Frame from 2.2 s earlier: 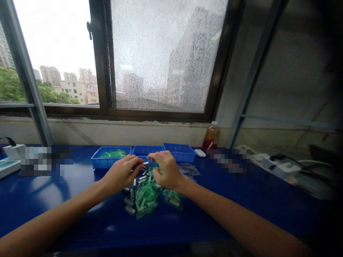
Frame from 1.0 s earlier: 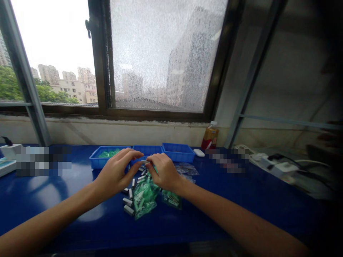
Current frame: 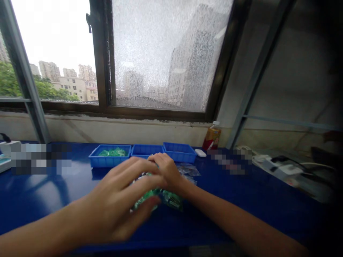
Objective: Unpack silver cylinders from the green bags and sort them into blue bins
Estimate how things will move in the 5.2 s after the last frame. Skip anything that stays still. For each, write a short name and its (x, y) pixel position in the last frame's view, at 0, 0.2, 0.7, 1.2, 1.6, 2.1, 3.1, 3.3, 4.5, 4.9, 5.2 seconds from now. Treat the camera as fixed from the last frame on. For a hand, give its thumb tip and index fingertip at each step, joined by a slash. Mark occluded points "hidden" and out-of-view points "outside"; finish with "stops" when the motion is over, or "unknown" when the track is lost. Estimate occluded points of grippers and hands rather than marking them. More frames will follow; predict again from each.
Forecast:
silver cylinder: (147, 161) (148, 160) (142, 160) (142, 164) (141, 167) (143, 163) (145, 167) (147, 166) hidden hidden hidden
left hand: (141, 205)/(154, 194) (146, 163)/(150, 159) (138, 161)/(141, 159) (139, 163)/(142, 167) (141, 161)/(137, 174) (141, 165)/(144, 161) (143, 169)/(145, 169) (143, 168)/(145, 168) (127, 175)/(135, 175) (135, 167)/(140, 166) (140, 168)/(147, 159)

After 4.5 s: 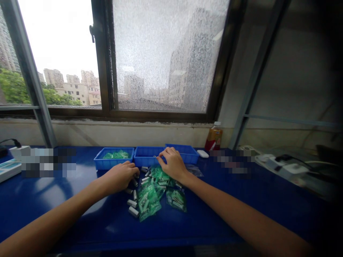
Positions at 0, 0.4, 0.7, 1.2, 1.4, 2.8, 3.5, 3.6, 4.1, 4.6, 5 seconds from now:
silver cylinder: hidden (143, 168) (146, 167) (147, 167) (146, 168) (148, 170) (150, 168) (150, 168) (150, 172) (149, 169) (150, 173)
left hand: (131, 176)/(139, 177) (139, 169)/(143, 168) (144, 169)/(150, 161) (144, 170)/(149, 165) (144, 170)/(147, 167) (145, 172)/(145, 175) (145, 171)/(147, 173) (146, 171)/(148, 173) (146, 174)/(148, 176) (147, 170)/(150, 171) (148, 176)/(149, 181)
right hand: (159, 157)/(160, 158) (148, 170)/(149, 165) (145, 176)/(148, 171) (148, 171)/(151, 170) (148, 170)/(151, 171) (151, 172)/(150, 170) (152, 171)/(151, 165) (154, 172)/(151, 165) (153, 168)/(154, 172) (153, 172)/(151, 167) (152, 169)/(153, 173)

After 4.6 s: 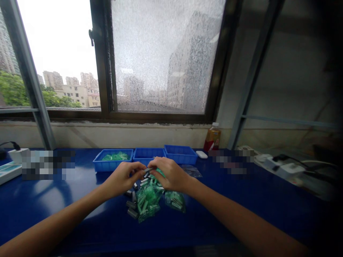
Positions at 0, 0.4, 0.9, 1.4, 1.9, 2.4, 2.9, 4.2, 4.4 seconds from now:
silver cylinder: (147, 170) (148, 174) (147, 170) (148, 172) (146, 169) (161, 152) hidden hidden hidden
silver cylinder: hidden hidden hidden hidden hidden hidden (131, 173) (146, 171) (147, 169)
left hand: (145, 171)/(148, 172) (147, 177)/(148, 182) (146, 172)/(147, 175) (145, 174)/(148, 177) (146, 172)/(145, 178) (133, 168)/(137, 169) (131, 173)/(126, 174) (143, 173)/(146, 172) (142, 172)/(145, 172)
right hand: (152, 173)/(149, 168) (150, 170)/(151, 174) (151, 172)/(150, 169) (151, 170)/(151, 173) (151, 171)/(149, 169) (162, 150)/(164, 154) (158, 155)/(161, 157) (149, 167)/(151, 175) (148, 172)/(148, 167)

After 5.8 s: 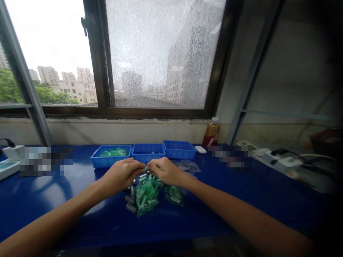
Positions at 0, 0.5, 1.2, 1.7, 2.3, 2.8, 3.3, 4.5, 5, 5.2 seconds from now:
silver cylinder: (146, 168) (145, 167) (145, 168) (146, 165) (146, 165) (155, 150) hidden hidden hidden hidden
silver cylinder: hidden hidden hidden hidden hidden hidden (143, 166) (144, 168) (143, 164) (158, 147)
left hand: (142, 170)/(145, 170) (142, 170)/(145, 172) (142, 170)/(145, 169) (141, 167)/(145, 168) (142, 168)/(145, 169) (135, 163)/(138, 163) (135, 170)/(142, 166) (143, 172)/(142, 170) (137, 159)/(137, 159) (132, 158)/(135, 148)
right hand: (148, 164)/(151, 175) (148, 169)/(147, 170) (148, 167)/(149, 173) (150, 168)/(148, 164) (147, 167)/(147, 167) (156, 152)/(156, 151) (158, 148)/(161, 150) (146, 165)/(148, 168) (147, 163)/(148, 162) (158, 150)/(158, 150)

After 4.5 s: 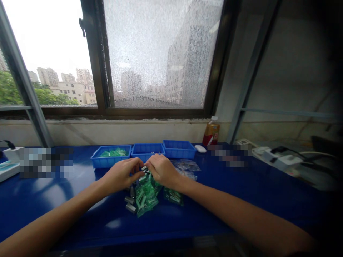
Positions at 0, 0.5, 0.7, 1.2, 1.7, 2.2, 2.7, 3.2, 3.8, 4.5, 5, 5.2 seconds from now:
silver cylinder: (144, 168) (143, 164) (158, 147) (156, 151) (154, 153) (153, 153) (146, 162) (144, 165) (143, 166) (144, 168) (145, 168) (143, 164)
left hand: (143, 172)/(142, 170) (137, 159)/(137, 159) (132, 158)/(134, 148) (133, 160)/(136, 151) (135, 160)/(136, 153) (140, 164)/(142, 154) (142, 165)/(144, 163) (141, 169)/(146, 167) (141, 169)/(142, 172) (141, 169)/(143, 171) (142, 171)/(145, 166) (141, 166)/(142, 165)
right hand: (146, 164)/(148, 168) (147, 163)/(147, 162) (158, 149)/(158, 149) (158, 152)/(159, 152) (156, 155)/(157, 155) (154, 155)/(155, 155) (145, 166)/(146, 160) (147, 165)/(146, 165) (146, 168)/(144, 167) (147, 171)/(145, 167) (147, 164)/(148, 170) (145, 165)/(146, 166)

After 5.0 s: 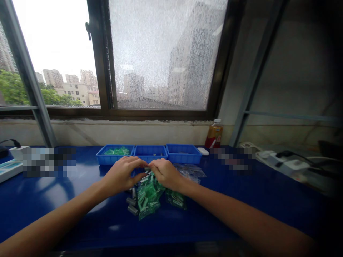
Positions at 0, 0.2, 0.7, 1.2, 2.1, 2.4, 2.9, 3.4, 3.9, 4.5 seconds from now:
silver cylinder: (147, 169) (145, 166) (147, 167) (146, 164) (146, 162) (146, 164) (147, 160) hidden hidden hidden
silver cylinder: (135, 182) (135, 182) (135, 182) (135, 182) (135, 182) (135, 182) (135, 182) (134, 180) (144, 167) (146, 165)
left hand: (144, 173)/(147, 168) (143, 167)/(144, 167) (144, 171)/(145, 166) (143, 167)/(143, 167) (145, 170)/(146, 163) (143, 166)/(143, 166) (143, 167)/(144, 167) (131, 181)/(137, 182) (141, 167)/(140, 171) (144, 168)/(146, 164)
right hand: (149, 165)/(150, 172) (147, 167)/(148, 168) (149, 166)/(150, 170) (155, 165)/(155, 170) (149, 165)/(149, 165) (146, 169)/(147, 161) (152, 162)/(153, 161) (164, 153)/(164, 153) (147, 174)/(147, 167) (148, 168)/(150, 166)

